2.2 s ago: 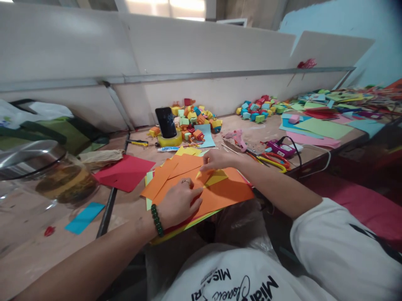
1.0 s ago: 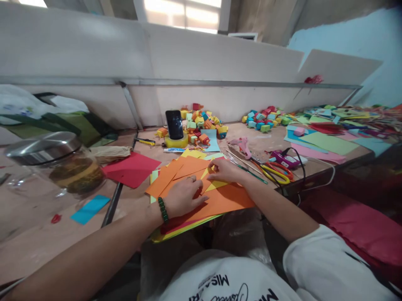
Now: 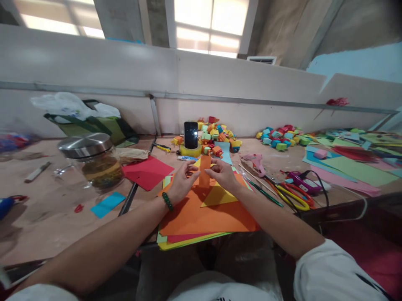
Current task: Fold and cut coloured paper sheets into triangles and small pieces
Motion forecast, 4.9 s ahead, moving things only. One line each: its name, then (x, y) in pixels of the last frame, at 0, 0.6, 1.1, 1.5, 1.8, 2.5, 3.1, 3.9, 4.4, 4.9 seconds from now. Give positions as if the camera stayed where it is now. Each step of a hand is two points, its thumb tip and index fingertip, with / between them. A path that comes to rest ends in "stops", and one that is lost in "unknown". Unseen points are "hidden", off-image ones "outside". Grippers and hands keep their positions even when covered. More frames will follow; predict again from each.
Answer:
small folded orange paper: (205, 171) (201, 170) (200, 172) (199, 175) (207, 181) (212, 185) (212, 182) (214, 175) (211, 185) (206, 184)
left hand: (201, 174)/(196, 163) (211, 183)/(206, 170) unknown
right hand: (205, 170)/(206, 165) (200, 175)/(204, 173) (207, 166)/(212, 174) (206, 170)/(210, 170) (213, 177)/(211, 166) (220, 184)/(218, 170) (217, 180)/(213, 179) (214, 175)/(207, 166) (212, 181)/(211, 179) (213, 190)/(213, 181)

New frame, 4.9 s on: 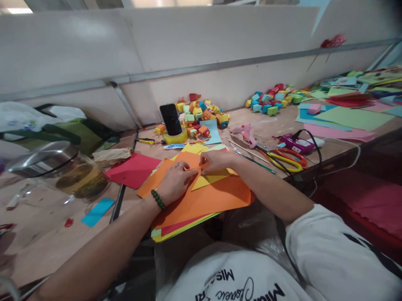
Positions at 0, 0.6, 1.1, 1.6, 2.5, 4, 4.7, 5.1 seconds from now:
small folded orange paper: (196, 170) (196, 168) (194, 167) (189, 155) (182, 152) stops
left hand: (191, 175)/(197, 173) (190, 178)/(191, 169) (179, 167)/(182, 169) unknown
right hand: (203, 174)/(203, 164) (199, 160)/(208, 163) (194, 167)/(193, 166) (194, 158)/(186, 146) (192, 155)/(192, 150) (203, 160)/(189, 148) (191, 154)/(194, 151) (190, 157)/(192, 147)

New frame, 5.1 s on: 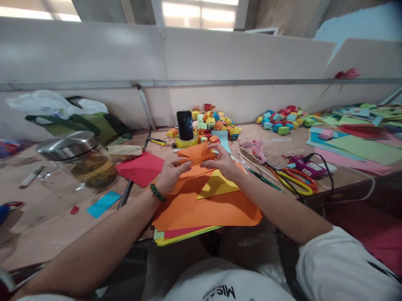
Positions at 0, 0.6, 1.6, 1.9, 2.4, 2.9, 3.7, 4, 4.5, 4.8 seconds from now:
small folded orange paper: (196, 158) (198, 159) (196, 160) (197, 163) (198, 162) (198, 165) (200, 173) (199, 173) (199, 173) (204, 174)
left hand: (195, 161)/(193, 162) (196, 160)/(194, 160) (195, 163)/(193, 160) (196, 165)/(194, 164) (194, 166)/(191, 163) (188, 161)/(194, 170) (201, 172)/(197, 180) (198, 170)/(191, 179) (199, 169)/(194, 177) (202, 174)/(195, 182)
right hand: (202, 163)/(205, 154) (202, 158)/(206, 161) (201, 162)/(202, 160) (202, 166)/(202, 163) (207, 165)/(201, 160) (210, 168)/(201, 167) (203, 182)/(196, 169) (208, 174)/(198, 161) (205, 174)/(197, 160) (200, 169)/(203, 170)

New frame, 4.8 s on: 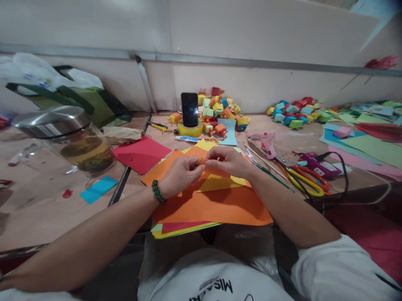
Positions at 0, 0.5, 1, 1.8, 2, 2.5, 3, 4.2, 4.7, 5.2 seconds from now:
small folded orange paper: (209, 166) (217, 169) (217, 168) (220, 173) (220, 179) (215, 174) (210, 170) (200, 159) stops
left hand: (206, 166)/(198, 174) (212, 163)/(203, 166) (212, 161)/(205, 165) (209, 165)/(203, 174) (209, 163)/(201, 173) (210, 160)/(197, 170) (212, 164)/(198, 169) (209, 172)/(203, 175) (211, 169)/(206, 172) (212, 168)/(207, 173)
right hand: (205, 160)/(207, 162) (208, 158)/(212, 162) (209, 159)/(211, 163) (207, 165)/(213, 169) (203, 170)/(213, 172) (202, 172)/(212, 176) (208, 172)/(217, 175) (210, 165)/(209, 160) (210, 161)/(210, 159) (209, 165)/(209, 163)

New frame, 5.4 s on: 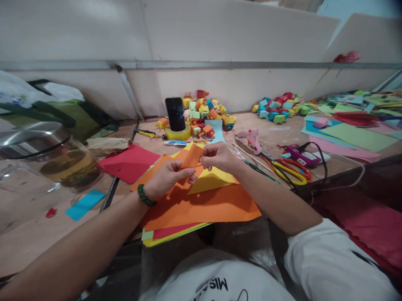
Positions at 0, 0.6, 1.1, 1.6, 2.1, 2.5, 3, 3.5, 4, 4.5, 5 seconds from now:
small folded orange paper: (190, 162) (189, 161) (193, 164) (194, 165) (195, 166) (191, 166) (194, 167) stops
left hand: (199, 172)/(194, 177) (197, 172)/(193, 178) (201, 174)/(196, 180) (202, 175)/(197, 180) (203, 175)/(199, 181) (202, 183)/(193, 179) (206, 183)/(194, 181) (203, 170)/(195, 181) (203, 171)/(193, 180) stops
right hand: (198, 163)/(201, 164) (198, 167)/(199, 161) (197, 156)/(209, 166) (194, 161)/(202, 164) (194, 161)/(199, 164) (198, 157)/(197, 162) (196, 161)/(199, 165) (195, 159)/(202, 164) (197, 148)/(202, 162) (196, 160)/(208, 165) (194, 159)/(203, 166)

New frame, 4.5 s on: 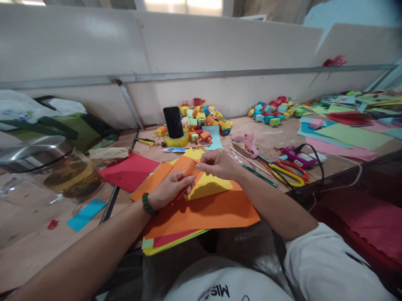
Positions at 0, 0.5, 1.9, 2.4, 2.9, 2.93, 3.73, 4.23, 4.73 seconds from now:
small folded orange paper: (191, 174) (192, 176) (200, 181) (200, 182) (196, 187) (196, 186) (202, 178) stops
left hand: (201, 177)/(191, 188) (202, 179)/(193, 189) (200, 197)/(198, 197) (206, 212)/(199, 200) (205, 220)/(199, 203) (205, 221)/(199, 204) (204, 224)/(196, 205) (206, 221)/(202, 199) (213, 216)/(201, 200)
right hand: (193, 167)/(205, 171) (191, 166)/(200, 172) (200, 176)/(209, 177) (202, 177)/(207, 178) (193, 182)/(200, 183) (195, 181)/(201, 181) (209, 170)/(214, 173) (206, 180)/(209, 168) (195, 144)/(198, 140)

